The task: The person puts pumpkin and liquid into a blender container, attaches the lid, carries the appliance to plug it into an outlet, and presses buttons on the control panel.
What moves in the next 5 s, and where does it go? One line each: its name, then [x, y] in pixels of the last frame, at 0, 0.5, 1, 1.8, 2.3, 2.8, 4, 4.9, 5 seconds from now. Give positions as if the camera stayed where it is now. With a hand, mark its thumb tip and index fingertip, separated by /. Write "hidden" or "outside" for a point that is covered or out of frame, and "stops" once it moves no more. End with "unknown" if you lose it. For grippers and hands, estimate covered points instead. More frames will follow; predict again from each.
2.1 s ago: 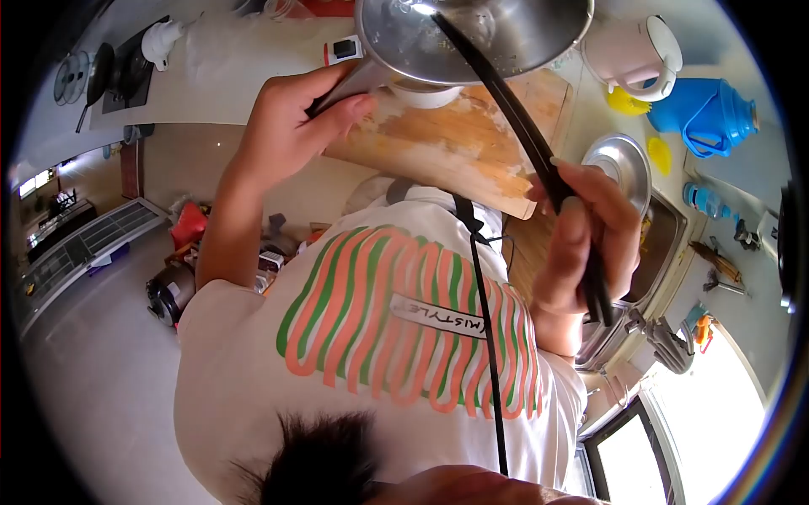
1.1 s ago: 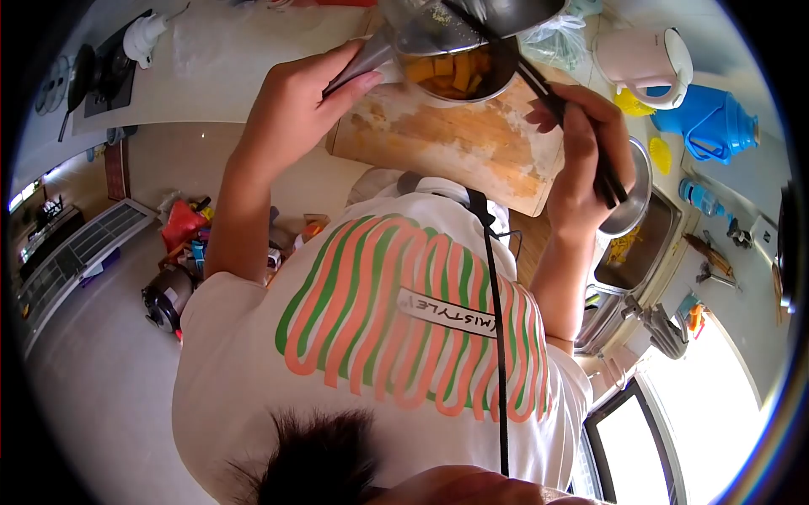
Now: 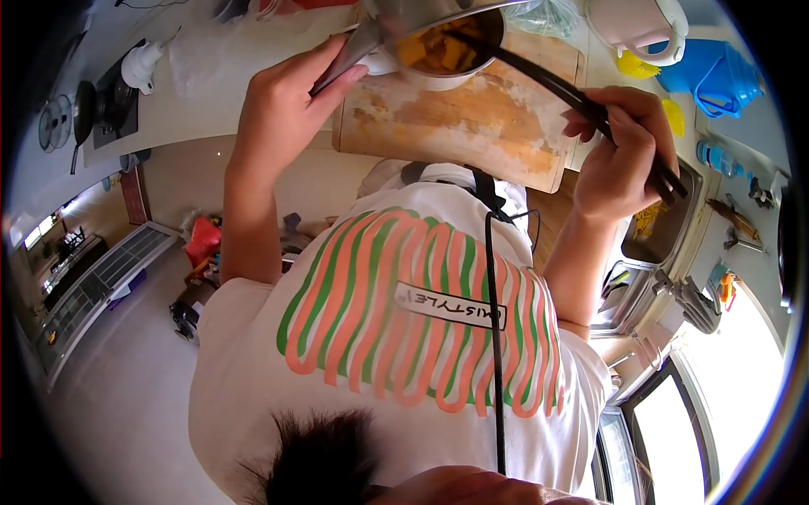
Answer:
small steel saucepan: [423, 10] [415, 12] [413, 13] [407, 14] [405, 14] [179, 69] [262, 63] [256, 66] [256, 68]
pair of black chopsticks: [582, 101] [574, 102] [567, 101] [544, 82] [573, 63] outside outside [437, 12] [445, 13]
left hand: [357, 72]/[348, 38] [353, 72]/[348, 41] [350, 71]/[345, 45] [357, 70]/[344, 46] [355, 63]/[347, 51] [195, 111]/[216, 96] [266, 92]/[278, 95] [265, 106]/[258, 98] [265, 105]/[257, 97]
right hand: [622, 109]/[596, 93] [607, 102]/[583, 87] [591, 88]/[565, 76] [576, 81]/[552, 73] [602, 65]/[576, 55] outside outside [428, 16]/[426, 13] [435, 20]/[435, 17]

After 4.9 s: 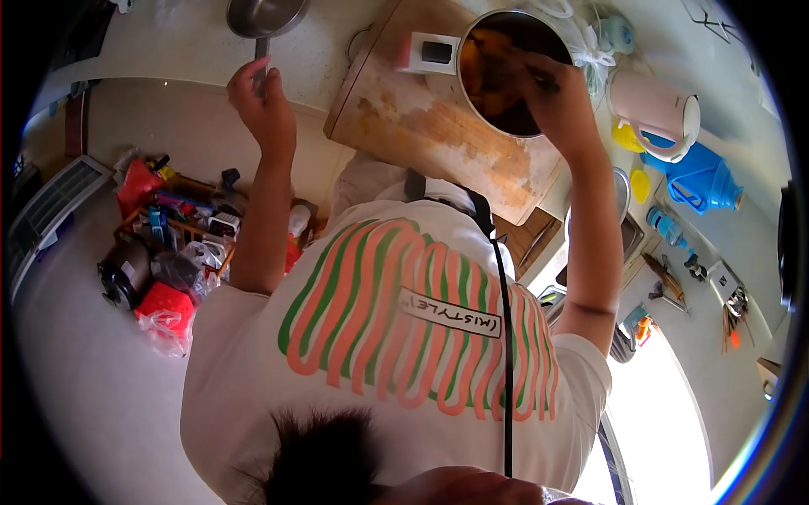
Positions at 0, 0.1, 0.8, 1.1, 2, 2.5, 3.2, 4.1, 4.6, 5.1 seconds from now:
pair of black chopsticks: [537, 76] [542, 79] [533, 65] [578, 89] [593, 171] [554, 161] [539, 159] hidden hidden hidden
white blender jug with red handle: [512, 72] [512, 72] [512, 72] [512, 72] [512, 78] [498, 87] [305, 100] [41, 174] hidden hidden
left hand: [275, 72]/[269, 60] [276, 72]/[270, 59] [295, 66]/[294, 65] [316, 63]/[324, 67] [429, 77]/[431, 46] [430, 152]/[427, 122] [276, 213]/[254, 209] [54, 222]/[53, 215] [39, 160]/[37, 154] unknown
right hand: [519, 67]/[515, 59] [523, 74]/[519, 66] [523, 63]/[524, 59] [556, 71]/[549, 68] [613, 188]/[606, 168] [541, 182]/[548, 167] [500, 153]/[496, 132] unknown

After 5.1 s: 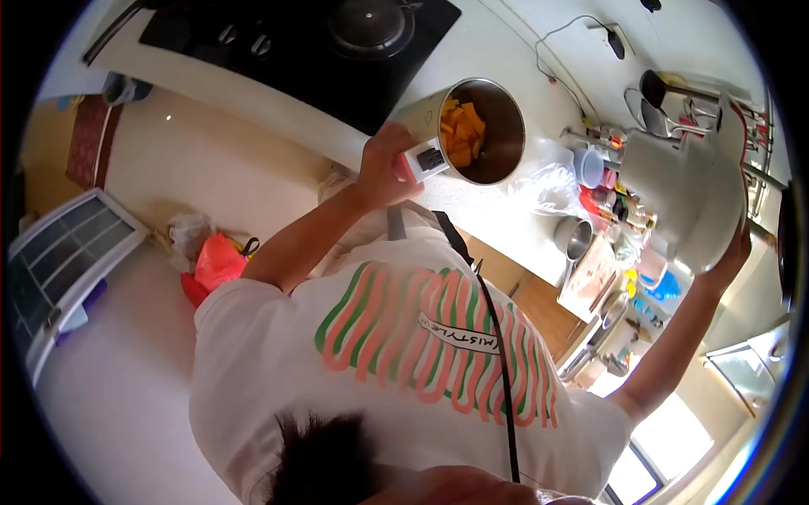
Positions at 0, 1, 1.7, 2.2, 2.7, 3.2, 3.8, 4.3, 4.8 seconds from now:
white blender jug with red handle: [465, 130] [461, 127] [450, 126] [446, 120] [441, 116] [446, 113] [463, 120] [455, 145] [187, 272]
white blender lid with red handle: [693, 183] [548, 160] [526, 158] [516, 161] [513, 157] [495, 144] [463, 132] [447, 138] [331, 166]
left hand: [419, 176]/[418, 160] [425, 167]/[429, 145] [424, 167]/[432, 146] [426, 169]/[438, 142] [427, 189]/[431, 136] [459, 153]/[431, 146] [449, 150]/[434, 148] [434, 181]/[419, 170] [198, 323]/[211, 273]
right hand: [720, 207]/[734, 186] [558, 124]/[568, 129] [530, 124]/[540, 119] [519, 146]/[524, 131] [517, 141]/[517, 124] [510, 120]/[515, 100] [541, 135]/[521, 120] [538, 138]/[509, 117] [241, 168]/[233, 168]

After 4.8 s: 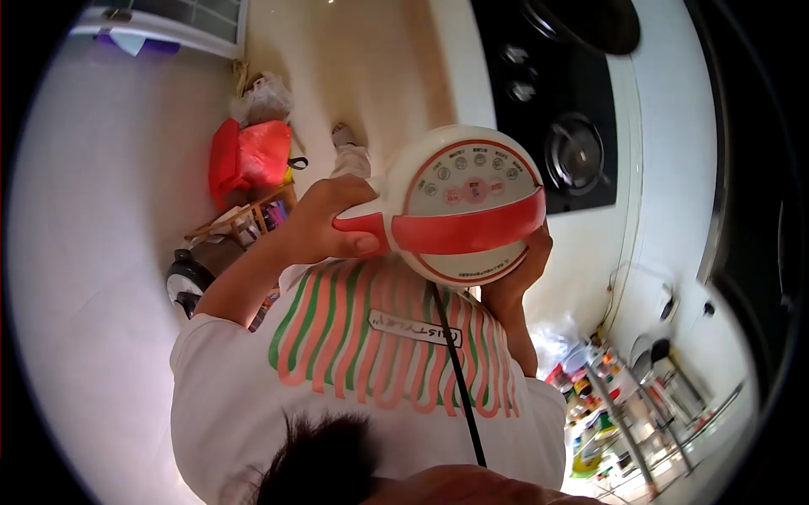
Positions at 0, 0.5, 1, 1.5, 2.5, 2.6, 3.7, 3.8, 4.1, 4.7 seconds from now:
white blender jug with red handle: [398, 202] outside hidden hidden hidden hidden hidden hidden hidden hidden
white blender lid with red handle: [468, 212] outside hidden hidden hidden hidden hidden hidden hidden hidden
left hand: [371, 251]/[378, 208] outside unknown
right hand: [536, 220]/[509, 194] outside unknown

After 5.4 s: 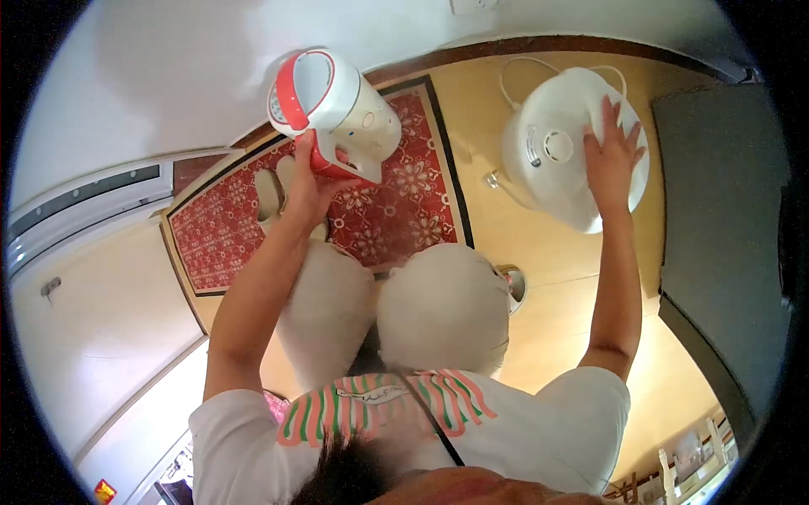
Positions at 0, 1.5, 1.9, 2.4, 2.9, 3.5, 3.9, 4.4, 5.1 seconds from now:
white blender jug with red handle: [367, 126] [389, 140] [397, 146] stops
white blender lid with red handle: [307, 91] [343, 129] [345, 131] [341, 131] [339, 130] [337, 134] [333, 130] stops
white rice cooker: [575, 149] [617, 191] stops
white power cord: [521, 59] [592, 102] [602, 101] [606, 98] [636, 88] [569, 143] [554, 171] [526, 227] [522, 189]
left hand: [305, 133]/[333, 137] [380, 214]/[381, 188] [376, 175]/[384, 171] [374, 163]/[381, 162] [385, 165]/[386, 163] [408, 205]/[407, 189] [414, 203]/[416, 192] [413, 207]/[418, 200] [407, 206]/[411, 201]
right hand: [587, 132]/[608, 99] [557, 148]/[559, 150] [566, 154]/[567, 157] [558, 148]/[561, 148] [564, 136]/[566, 129] [470, 196]/[471, 181] [450, 205]/[449, 196] [429, 220]/[428, 214] [424, 210]/[429, 203]

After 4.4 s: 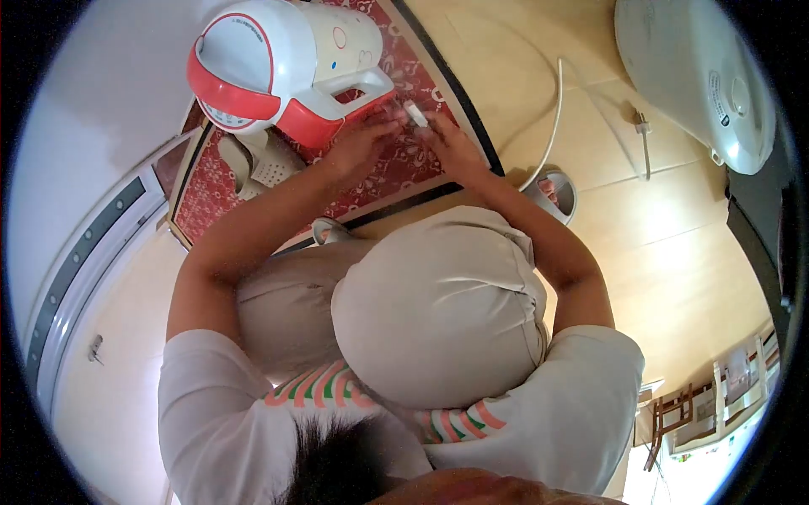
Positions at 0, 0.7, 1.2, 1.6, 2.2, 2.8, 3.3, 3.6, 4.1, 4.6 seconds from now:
white blender jug with red handle: [344, 48] [344, 48] [344, 47] [345, 50] [346, 49] [343, 47] [328, 36] [332, 37] stops
white blender lid with red handle: [243, 68] [243, 68] [241, 67] [241, 70] [240, 70] [239, 66] [209, 45] stops
white power cord: [557, 114] [540, 65] [533, 63] [531, 62] [530, 62] [532, 59] [540, 52] [540, 55] [552, 103] [551, 101]
left hand: [392, 120]/[399, 108] [385, 120]/[389, 112] [382, 115]/[377, 103] [375, 117]/[372, 97] [374, 118]/[373, 100] [378, 108]/[371, 92] [345, 79]/[349, 73] [352, 76]/[355, 67] [352, 77]/[357, 71] [362, 80]/[369, 74]
right hand: [421, 129]/[420, 122] [412, 118]/[417, 108] [405, 116]/[412, 113] [405, 120]/[405, 105] [405, 122]/[407, 109] [406, 115]/[413, 107] [400, 114]/[401, 94] [396, 112]/[398, 110] [394, 105]/[400, 106] [400, 108]/[402, 106]

